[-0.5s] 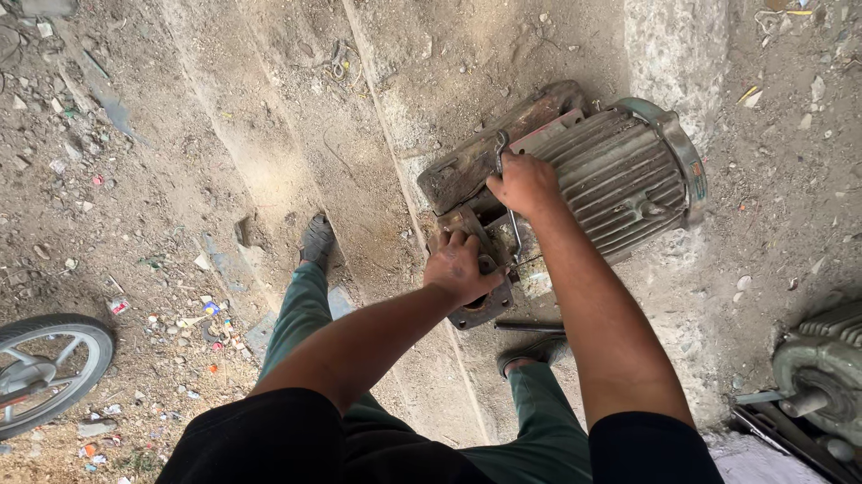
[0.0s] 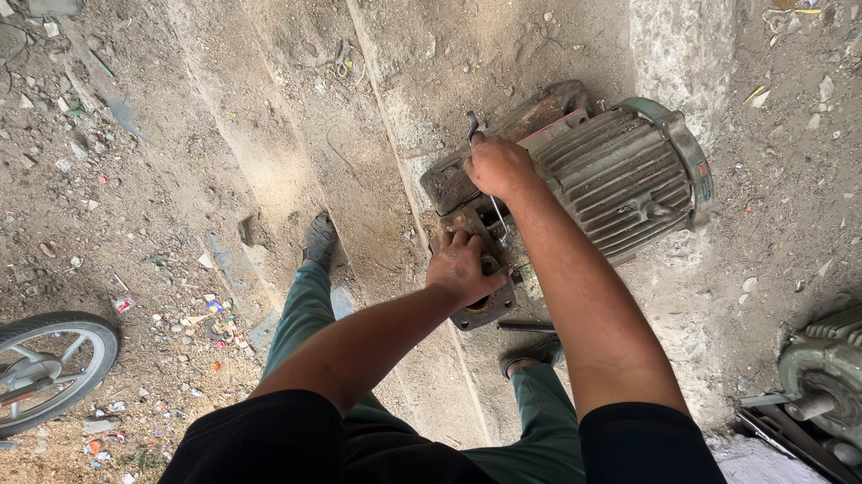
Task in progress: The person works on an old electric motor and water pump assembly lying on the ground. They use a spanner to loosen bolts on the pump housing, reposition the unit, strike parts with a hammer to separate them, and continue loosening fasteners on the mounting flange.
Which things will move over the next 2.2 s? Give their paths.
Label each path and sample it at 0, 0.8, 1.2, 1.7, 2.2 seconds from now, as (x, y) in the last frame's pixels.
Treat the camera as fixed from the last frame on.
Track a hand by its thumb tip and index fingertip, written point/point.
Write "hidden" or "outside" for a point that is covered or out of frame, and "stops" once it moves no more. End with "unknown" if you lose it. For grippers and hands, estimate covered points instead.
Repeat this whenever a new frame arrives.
metal spanner: (489, 187) (499, 197) (543, 301) (534, 294) (563, 252)
right hand: (468, 162)/(482, 148) (486, 193)/(503, 195) (558, 309)/(555, 306) (553, 294)/(540, 290) (570, 232)/(575, 238)

